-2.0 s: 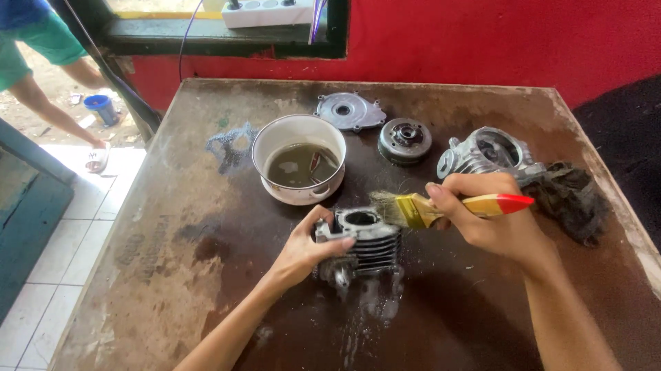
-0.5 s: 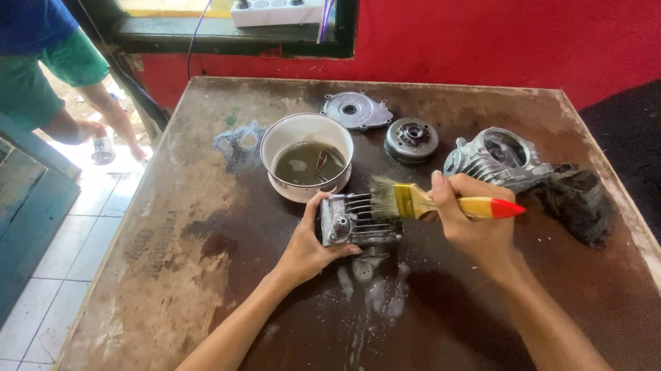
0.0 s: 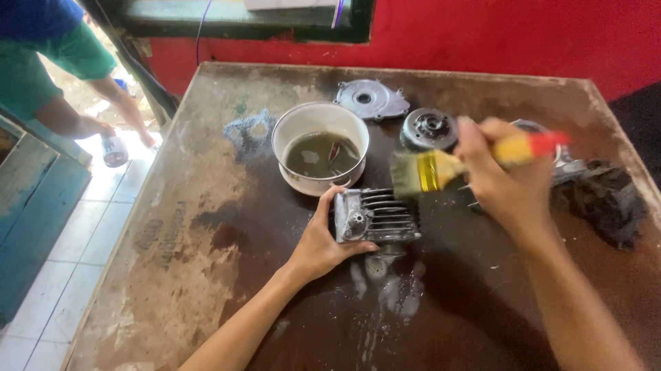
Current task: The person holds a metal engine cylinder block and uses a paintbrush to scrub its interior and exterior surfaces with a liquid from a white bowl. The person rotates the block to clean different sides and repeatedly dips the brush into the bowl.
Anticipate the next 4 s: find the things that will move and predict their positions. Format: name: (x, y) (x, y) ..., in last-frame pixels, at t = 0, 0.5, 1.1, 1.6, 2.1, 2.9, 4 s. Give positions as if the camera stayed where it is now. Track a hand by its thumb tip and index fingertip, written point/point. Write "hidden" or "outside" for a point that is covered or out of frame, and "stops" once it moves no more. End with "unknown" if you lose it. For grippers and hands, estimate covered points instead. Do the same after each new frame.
yellow paintbrush with red tip: (475, 160) (337, 113) (367, 110) (470, 189) (452, 215) (474, 187) (483, 187)
right hand: (464, 126)/(459, 153) (327, 104)/(340, 114) (373, 97)/(370, 109) (477, 172)/(469, 187) (467, 196)/(459, 205) (476, 172)/(468, 184) (491, 164)/(479, 181)

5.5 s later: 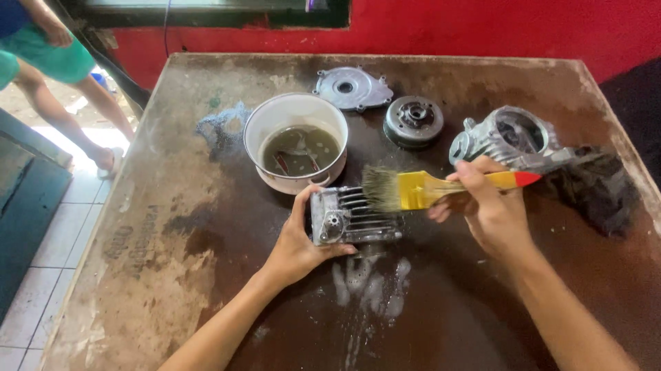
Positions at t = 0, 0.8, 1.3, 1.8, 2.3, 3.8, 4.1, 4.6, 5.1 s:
finned metal cylinder block: (354, 215) (352, 215) (351, 215) (353, 216) (352, 215) (347, 218) (347, 227) (347, 225) (353, 241)
yellow paintbrush with red tip: (448, 187) (439, 194) (432, 232) (461, 193) (440, 203) (395, 273) (457, 267) (456, 203) (453, 202)
left hand: (353, 251)/(321, 187) (353, 251)/(321, 186) (352, 251)/(319, 185) (352, 253)/(321, 188) (354, 250)/(323, 185) (338, 218)/(315, 186) (334, 212)/(312, 191) (327, 210)/(304, 191) (329, 215)/(328, 210)
right hand: (468, 166)/(461, 184) (438, 182)/(433, 200) (450, 204)/(443, 214) (464, 166)/(454, 186) (438, 186)/(436, 208) (366, 278)/(397, 285) (436, 263)/(455, 277) (461, 176)/(456, 197) (461, 177)/(454, 198)

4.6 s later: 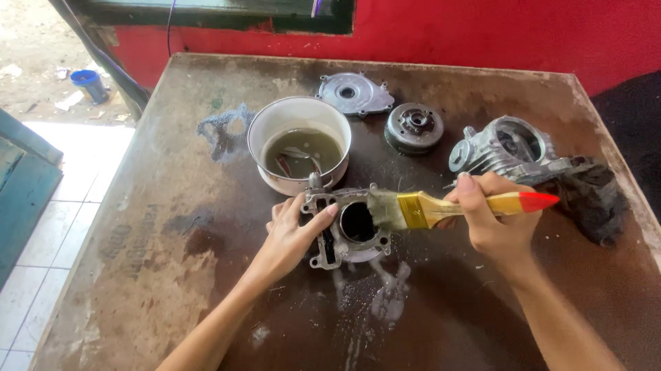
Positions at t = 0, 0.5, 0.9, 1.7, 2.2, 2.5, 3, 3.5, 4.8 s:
finned metal cylinder block: (348, 227) (354, 242) (361, 246) (362, 239) (363, 239) (362, 239) (362, 241) (359, 240) (348, 238)
yellow paintbrush with red tip: (456, 207) (454, 207) (470, 211) (472, 230) (485, 228) (480, 226) (454, 211) (385, 205) (372, 225)
left hand: (330, 211)/(306, 192) (331, 217)/(329, 212) (333, 242)/(333, 191) (354, 279)/(344, 210) (355, 281)/(345, 208) (356, 281)/(343, 207) (357, 284)/(340, 201) (355, 283)/(318, 188) (356, 286)/(332, 189)
right hand: (462, 181)/(457, 202) (461, 183)/(455, 203) (468, 187)/(467, 212) (482, 210)/(472, 230) (486, 204)/(472, 229) (480, 201)/(475, 225) (457, 191)/(453, 213) (379, 186)/(387, 208) (363, 200)/(387, 225)

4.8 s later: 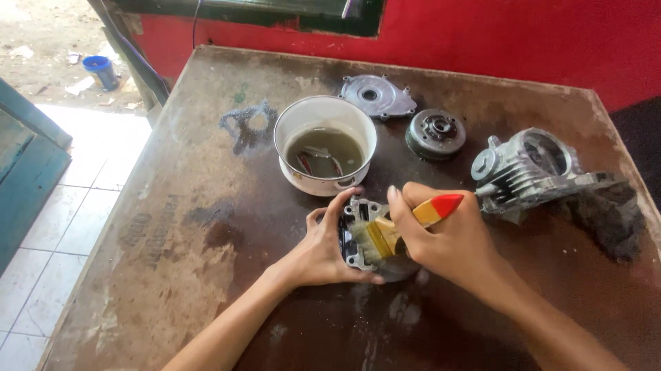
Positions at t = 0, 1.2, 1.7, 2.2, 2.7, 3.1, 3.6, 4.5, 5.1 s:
finned metal cylinder block: (370, 237) (368, 238) (370, 240) (372, 237) (379, 239) stops
yellow paintbrush with red tip: (401, 225) (398, 237) (397, 221) (404, 252) (427, 256) (473, 294) (440, 334) (474, 306) (503, 292)
left hand: (376, 285)/(356, 188) (372, 287)/(349, 186) (373, 290)/(355, 191) (373, 288)/(356, 189) (372, 288)/(355, 188) (371, 286)/(360, 198) (372, 285)/(358, 222) (370, 283)/(358, 221) (370, 283)/(360, 228)
right hand: (393, 200)/(416, 226) (384, 204)/(401, 220) (395, 210)/(408, 229) (391, 228)/(411, 247) (420, 236)/(422, 235) (480, 309)/(483, 290) (462, 322)/(451, 332) (496, 292)/(480, 312) (513, 269)/(497, 287)

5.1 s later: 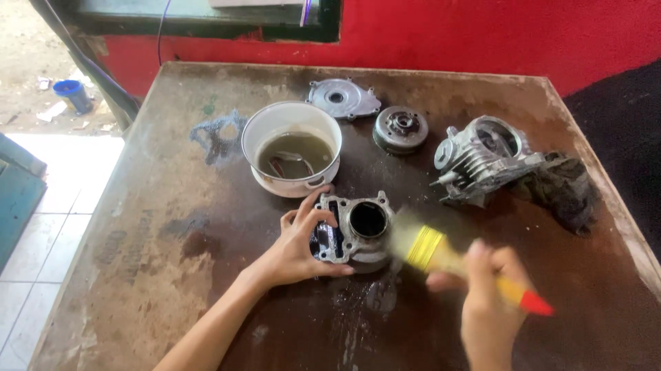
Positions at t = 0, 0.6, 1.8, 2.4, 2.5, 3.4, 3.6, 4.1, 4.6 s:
yellow paintbrush with red tip: (465, 270) (455, 222) (458, 242) (464, 237) (443, 233) (428, 225) (412, 245) (399, 236) (397, 206)
left hand: (346, 275)/(332, 223) (343, 275)/(330, 222) (346, 273)/(331, 225) (345, 274)/(330, 227) (345, 275)/(330, 227) (345, 273)/(330, 224) (344, 271)/(330, 220) (346, 273)/(326, 204) (347, 271)/(321, 192)
right hand: (472, 248)/(460, 266) (450, 203)/(450, 229) (450, 227)/(451, 250) (469, 219)/(462, 244) (447, 216)/(447, 238) (427, 202)/(431, 226) (401, 235)/(413, 259) (395, 217)/(400, 237) (393, 183)/(398, 208)

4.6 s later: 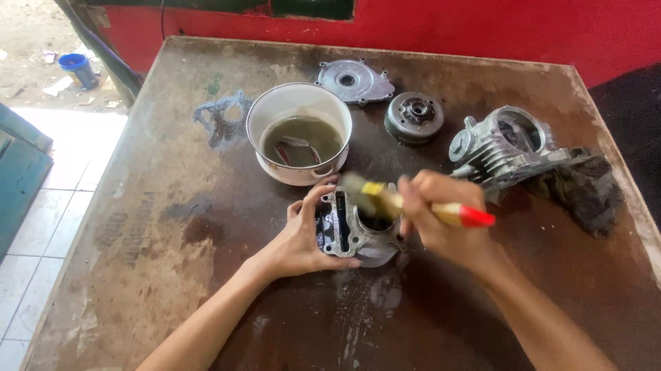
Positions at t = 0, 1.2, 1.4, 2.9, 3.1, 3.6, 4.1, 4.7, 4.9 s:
yellow paintbrush with red tip: (411, 204) (388, 194) (392, 193) (370, 194) (368, 215) (372, 244) (379, 199) (382, 205) (375, 233)
right hand: (408, 179)/(412, 206) (388, 165)/(392, 192) (381, 171)/(386, 200) (374, 161)/(376, 218) (375, 169)/(397, 222) (357, 258)/(371, 247) (368, 190)/(382, 204) (370, 195)/(384, 215) (362, 220)/(377, 230)

